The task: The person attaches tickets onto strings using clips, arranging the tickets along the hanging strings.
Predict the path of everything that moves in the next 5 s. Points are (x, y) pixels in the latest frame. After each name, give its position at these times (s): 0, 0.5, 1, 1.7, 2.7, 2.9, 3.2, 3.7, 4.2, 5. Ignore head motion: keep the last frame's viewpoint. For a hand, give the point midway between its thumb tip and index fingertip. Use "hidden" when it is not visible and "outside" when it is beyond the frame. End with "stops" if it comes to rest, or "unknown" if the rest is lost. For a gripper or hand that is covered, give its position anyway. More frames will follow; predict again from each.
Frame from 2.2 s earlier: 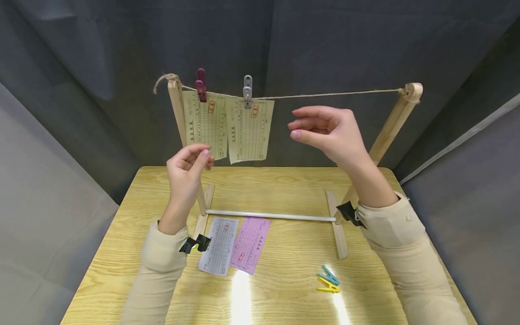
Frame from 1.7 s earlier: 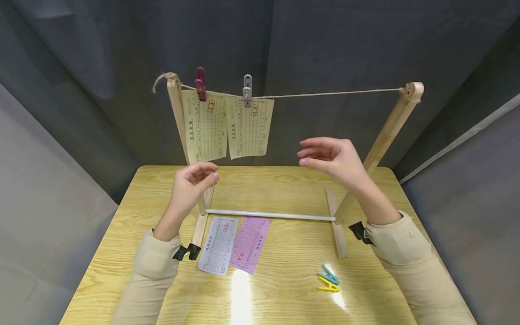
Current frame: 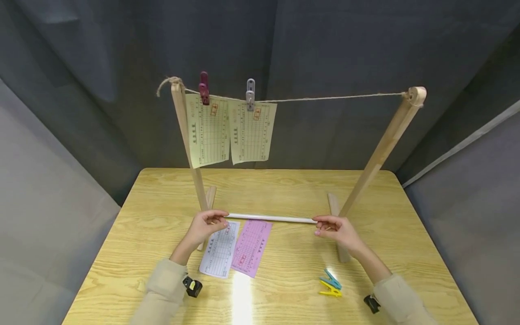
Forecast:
blue clothespin: (331, 280) (331, 280) (331, 280) (331, 280) (326, 267) (325, 263) (325, 264) (325, 267) (323, 258) (323, 257)
left hand: (236, 219) (240, 227) (242, 232) (240, 234) (245, 233) (245, 232) (247, 231) (249, 228) (253, 228) (255, 234)
right hand: (321, 223) (329, 242) (333, 258) (328, 271) (324, 265) (323, 261) (323, 261) (328, 254) (330, 246) (328, 245)

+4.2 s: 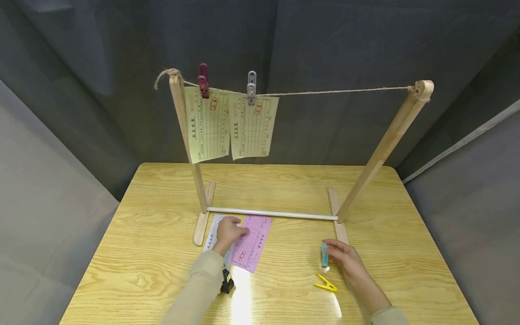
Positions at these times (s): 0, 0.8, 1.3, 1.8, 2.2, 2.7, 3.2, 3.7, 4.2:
pink paper ticket: (252, 243) (252, 244) (252, 244) (255, 235) (255, 227) (258, 219) (261, 212) (264, 205) (268, 199)
blue clothespin: (324, 255) (324, 255) (324, 255) (324, 252) (320, 250) (320, 248) (321, 246) (321, 243) (324, 232)
left hand: (252, 225) (255, 231) (254, 228) (258, 222) (260, 216) (260, 211) (263, 207) (264, 202) (267, 196)
right hand: (330, 243) (329, 241) (329, 242) (328, 238) (325, 237) (325, 237) (327, 234) (326, 232) (330, 222)

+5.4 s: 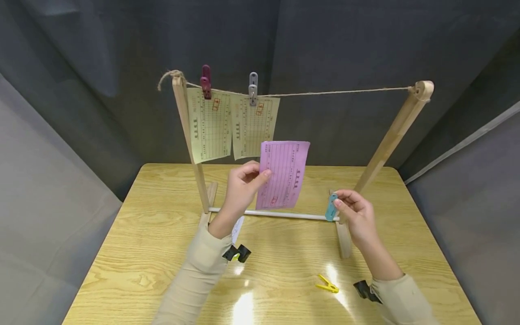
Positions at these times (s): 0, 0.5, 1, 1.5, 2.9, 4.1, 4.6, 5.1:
pink paper ticket: (282, 174) (284, 164) (287, 155) (292, 149) (296, 135) (293, 132) stops
blue clothespin: (332, 208) (340, 184) (343, 166) (342, 134) (315, 76) (301, 89) stops
left hand: (277, 172) (278, 160) (282, 152) (286, 146) (290, 132) stops
right hand: (339, 197) (349, 174) (352, 154) (353, 121) (323, 64) (306, 80) stops

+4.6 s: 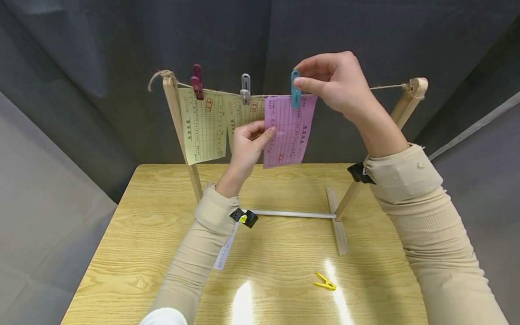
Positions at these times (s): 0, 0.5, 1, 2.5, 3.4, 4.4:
left hand: (282, 129) (282, 129) (282, 132) (270, 153) (254, 172) (224, 184)
right hand: (302, 81) (303, 79) (304, 80) (331, 87) (347, 145) (356, 173)

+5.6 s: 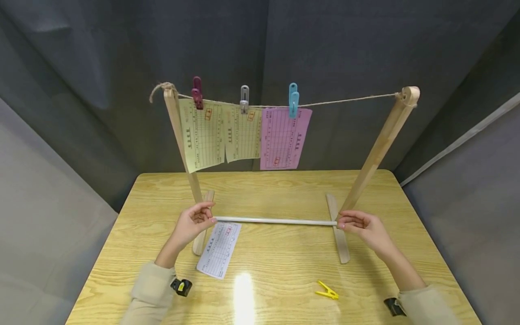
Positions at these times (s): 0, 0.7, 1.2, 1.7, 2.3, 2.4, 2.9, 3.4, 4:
yellow clothespin: (327, 292) (327, 292) (327, 292) (324, 288) (324, 288) (324, 288) (326, 282) stops
left hand: (224, 211) (227, 222) (229, 227) (230, 229) (231, 226) (231, 226) (230, 228) (233, 234) (231, 237)
right hand: (345, 218) (336, 245) (331, 264) (324, 279) (323, 284) (323, 285) (323, 280) stops

